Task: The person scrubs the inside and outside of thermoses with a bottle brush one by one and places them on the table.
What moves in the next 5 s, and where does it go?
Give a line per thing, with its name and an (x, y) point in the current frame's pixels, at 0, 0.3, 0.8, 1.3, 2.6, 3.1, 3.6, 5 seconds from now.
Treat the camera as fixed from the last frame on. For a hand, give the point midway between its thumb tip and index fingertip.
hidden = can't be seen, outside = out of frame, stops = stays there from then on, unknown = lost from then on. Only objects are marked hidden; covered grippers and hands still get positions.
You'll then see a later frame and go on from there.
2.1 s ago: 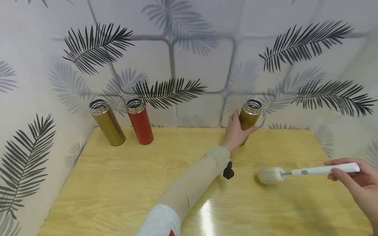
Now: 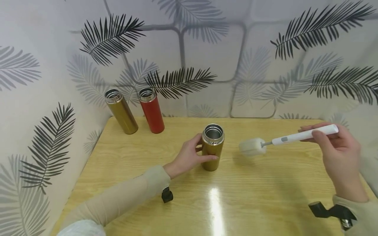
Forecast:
gold thermos: (212, 148) (212, 148) (212, 149) (212, 150) (212, 150) (211, 143) (206, 138) (209, 137)
white sponge bottle brush: (286, 139) (285, 127) (281, 111) (260, 111) (236, 117) (244, 118) (242, 123) (229, 132)
left hand: (213, 144) (213, 145) (213, 145) (213, 145) (213, 146) (214, 143) (208, 138) (207, 137)
right hand: (303, 127) (308, 115) (313, 100) (286, 93) (244, 101) (258, 103) (258, 116) (245, 120)

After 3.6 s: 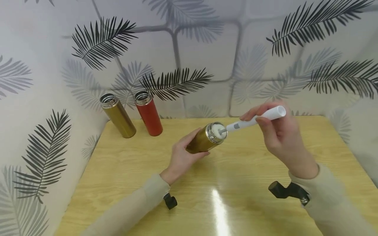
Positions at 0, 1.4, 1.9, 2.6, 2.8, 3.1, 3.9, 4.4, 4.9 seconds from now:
white sponge bottle brush: (239, 125) (226, 133) (236, 126) (226, 135) (228, 135) (230, 134) (231, 135) (246, 128) (257, 125)
right hand: (254, 117) (242, 120) (255, 116) (234, 130) (233, 131) (236, 130) (248, 124) (267, 116) (278, 112)

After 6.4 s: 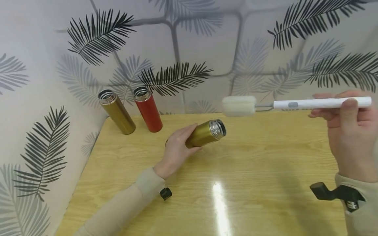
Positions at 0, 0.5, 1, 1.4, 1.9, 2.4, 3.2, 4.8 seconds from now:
gold thermos: (201, 135) (200, 137) (201, 134) (202, 133) (200, 127) (199, 128) (204, 134) (203, 123)
white sponge bottle brush: (295, 105) (278, 116) (278, 114) (278, 117) (278, 120) (277, 118) (272, 106) (284, 114)
left hand: (200, 134) (204, 135) (204, 134) (203, 133) (199, 128) (201, 128) (206, 133) (202, 127)
right hand: (329, 99) (305, 108) (302, 108) (301, 109) (301, 111) (301, 107) (298, 100) (308, 104)

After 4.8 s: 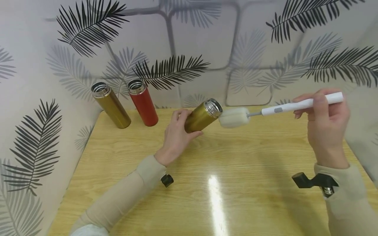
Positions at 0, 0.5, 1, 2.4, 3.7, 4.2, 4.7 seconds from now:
gold thermos: (199, 118) (198, 124) (201, 126) (201, 124) (200, 128) (204, 127) (197, 117)
white sponge bottle brush: (280, 109) (282, 102) (261, 102) (240, 123) (244, 119) (244, 119) (241, 142)
left hand: (198, 122) (201, 119) (198, 115) (195, 113) (200, 119) (202, 119) (192, 111)
right hand: (305, 99) (310, 99) (285, 108) (250, 133) (253, 127) (254, 130) (251, 146)

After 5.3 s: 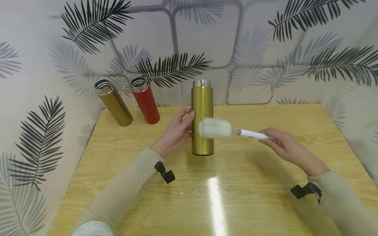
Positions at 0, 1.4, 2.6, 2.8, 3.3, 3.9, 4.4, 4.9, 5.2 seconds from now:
gold thermos: (203, 116) (201, 116) (206, 126) (207, 125) (205, 118) (200, 111) (205, 122) (203, 125) (202, 121)
white sponge bottle brush: (245, 133) (243, 141) (251, 111) (250, 111) (245, 131) (243, 143) (248, 124) (248, 113) (243, 122)
left hand: (194, 113) (198, 112) (204, 121) (205, 120) (200, 116) (195, 111) (200, 117) (204, 119) (200, 117)
right hand: (254, 138) (253, 145) (260, 122) (260, 122) (254, 138) (251, 146) (255, 132) (255, 125) (251, 131)

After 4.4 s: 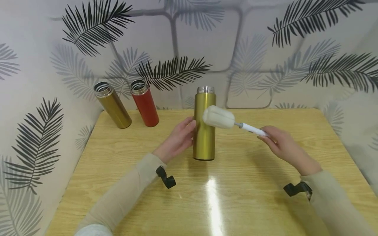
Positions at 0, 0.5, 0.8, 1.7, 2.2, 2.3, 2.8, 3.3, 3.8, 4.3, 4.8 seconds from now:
gold thermos: (204, 125) (202, 128) (201, 124) (201, 117) (203, 126) (203, 127) (198, 120) (193, 111) (194, 112) (196, 109) (201, 110)
white sponge bottle brush: (247, 127) (247, 116) (242, 126) (244, 136) (248, 119) (250, 116) (240, 133) (240, 154) (239, 140) (233, 143) (233, 139)
left hand: (200, 120) (203, 122) (199, 120) (194, 116) (203, 122) (203, 123) (197, 116) (190, 109) (196, 114) (199, 112) (203, 113)
right hand: (254, 136) (254, 128) (250, 134) (252, 141) (257, 128) (258, 127) (249, 139) (252, 152) (252, 145) (247, 145) (247, 143)

